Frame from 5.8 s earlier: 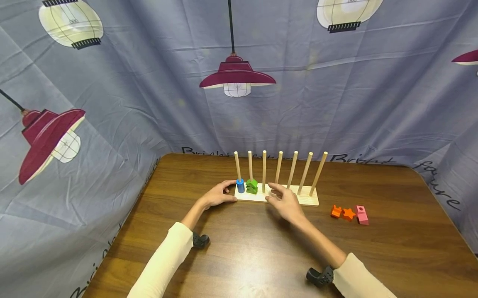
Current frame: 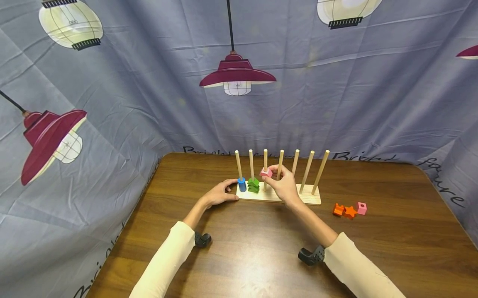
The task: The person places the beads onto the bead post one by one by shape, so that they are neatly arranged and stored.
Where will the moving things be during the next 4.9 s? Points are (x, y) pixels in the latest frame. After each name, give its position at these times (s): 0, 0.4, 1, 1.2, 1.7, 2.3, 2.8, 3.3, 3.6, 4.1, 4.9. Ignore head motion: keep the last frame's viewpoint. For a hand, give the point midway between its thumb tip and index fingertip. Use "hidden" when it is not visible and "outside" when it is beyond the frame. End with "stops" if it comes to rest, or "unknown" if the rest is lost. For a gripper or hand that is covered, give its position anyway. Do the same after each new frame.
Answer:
pink square bead: (266, 173) (266, 185) (265, 189) stops
pink square bead: (361, 208) (361, 208) (361, 208) (361, 208) (361, 208) (361, 206) (362, 205) (361, 205) (361, 198) (333, 173) (269, 149)
right hand: (271, 175) (270, 187) (286, 189) (307, 191) (369, 203) (366, 208) (369, 207) (367, 207) (368, 200) (341, 176) (275, 149)

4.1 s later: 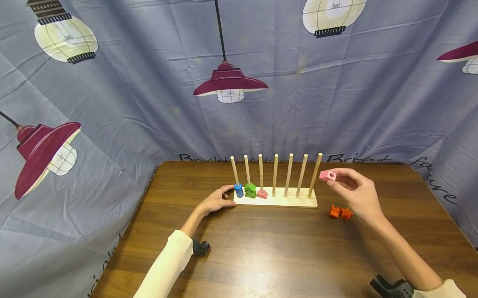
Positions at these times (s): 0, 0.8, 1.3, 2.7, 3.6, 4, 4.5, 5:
pink square bead: (327, 175) (264, 154) (260, 157) (262, 190) stops
right hand: (335, 178) (270, 154) (264, 156) (276, 191) (352, 211) (348, 212) stops

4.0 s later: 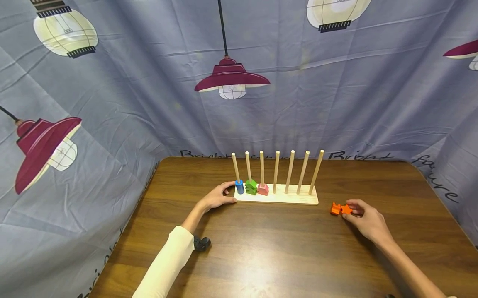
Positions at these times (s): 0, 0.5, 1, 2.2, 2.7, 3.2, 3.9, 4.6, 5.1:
orange star bead: (346, 210) (347, 208) (350, 211) (305, 168) (284, 146) (280, 147) (279, 148) (279, 151) (278, 160)
right hand: (350, 210) (350, 210) (349, 211) (304, 169) (283, 146) (278, 148) (278, 147) (277, 150) (278, 160)

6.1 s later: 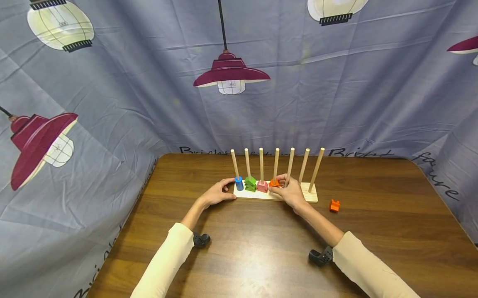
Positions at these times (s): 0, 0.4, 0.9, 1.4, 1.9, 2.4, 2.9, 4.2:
orange star bead: (335, 205) (335, 205) (335, 205) (335, 204) (331, 199) (323, 177) (291, 149) (278, 150)
right hand: (277, 185) (294, 188) (346, 204) (340, 209) (336, 200) (330, 178) (299, 152) (285, 152)

